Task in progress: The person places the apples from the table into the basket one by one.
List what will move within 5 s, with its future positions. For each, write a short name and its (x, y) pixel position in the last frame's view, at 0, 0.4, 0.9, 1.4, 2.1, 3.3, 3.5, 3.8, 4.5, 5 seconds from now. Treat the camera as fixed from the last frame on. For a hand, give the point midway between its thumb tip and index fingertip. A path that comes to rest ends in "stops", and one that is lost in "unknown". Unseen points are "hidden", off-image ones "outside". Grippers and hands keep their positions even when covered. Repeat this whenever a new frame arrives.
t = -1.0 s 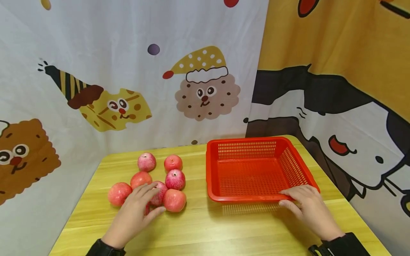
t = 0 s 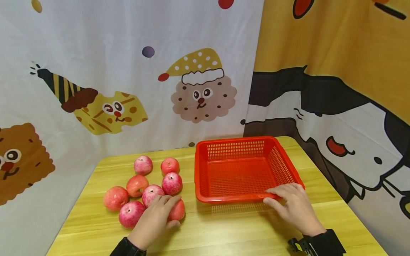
peach-red apple: (175, 210) (175, 211) (175, 213) (194, 192) (209, 184) (213, 184) stops
magenta streaked apple: (172, 183) (172, 183) (172, 183) (172, 183) (172, 183) (172, 183) (172, 183) (173, 184) (177, 186) (175, 172)
red plastic basket: (244, 172) (244, 172) (243, 172) (242, 172) (242, 172) (237, 171) stops
left hand: (181, 211) (180, 211) (180, 213) (197, 195) (214, 185) (217, 179) (210, 171) (180, 172) (184, 186) (183, 171)
right hand: (268, 199) (267, 199) (266, 199) (265, 199) (264, 199) (258, 197) (262, 196) stops

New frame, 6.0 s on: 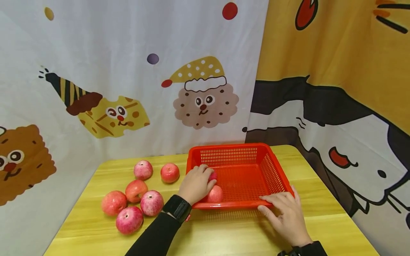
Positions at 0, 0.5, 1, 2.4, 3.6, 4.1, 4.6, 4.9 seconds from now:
magenta streaked apple: (129, 220) (129, 220) (129, 220) (205, 188) (247, 196) stops
left hand: (216, 177) (214, 177) (164, 189) (211, 185) (234, 195) (176, 190) (164, 203) (165, 204)

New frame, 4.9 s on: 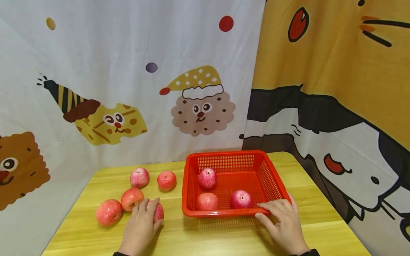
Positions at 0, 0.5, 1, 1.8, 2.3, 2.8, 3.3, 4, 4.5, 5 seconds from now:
pink streaked apple: (152, 213) (153, 213) (152, 214) (203, 191) (225, 198) (229, 201) stops
small red apple: (167, 181) (167, 181) (167, 181) (167, 181) (167, 181) (167, 181) (167, 181) (168, 179) (168, 181) (187, 168)
left hand: (161, 211) (161, 212) (161, 212) (210, 191) (232, 196) (233, 203) (226, 195) (178, 181) (176, 183) (192, 164)

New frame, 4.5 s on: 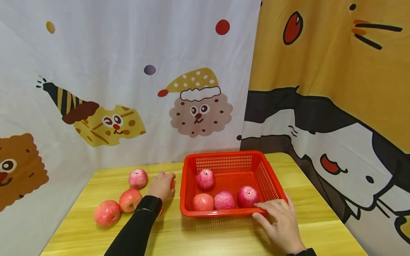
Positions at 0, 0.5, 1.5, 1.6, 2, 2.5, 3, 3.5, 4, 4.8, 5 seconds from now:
small red apple: (167, 181) (184, 168) (209, 181) (215, 180) stops
orange-red apple: (130, 201) (130, 201) (130, 201) (130, 201) (130, 201) (146, 198) (161, 196) (190, 177) (203, 187) stops
left hand: (174, 184) (190, 165) (206, 181) (203, 177) (157, 180) (158, 196) (168, 192) (200, 177) (207, 188) (153, 190) (128, 199)

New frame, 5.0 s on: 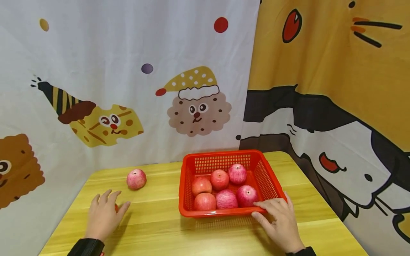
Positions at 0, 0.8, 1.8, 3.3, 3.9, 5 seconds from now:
coral-red apple: (105, 213) (107, 211) (151, 184) (200, 173) stops
left hand: (126, 200) (119, 208) (160, 180) (206, 174) stops

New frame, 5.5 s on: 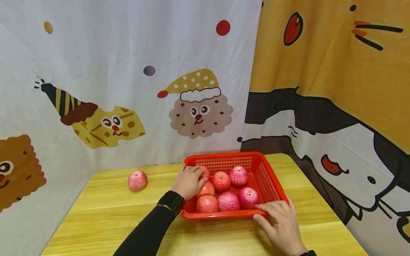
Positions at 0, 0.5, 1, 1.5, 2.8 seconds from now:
pink streaked apple: (137, 181) (137, 181) (137, 181) (138, 180) (193, 156)
left hand: (207, 175) (205, 175) (195, 167) (148, 176) (199, 157)

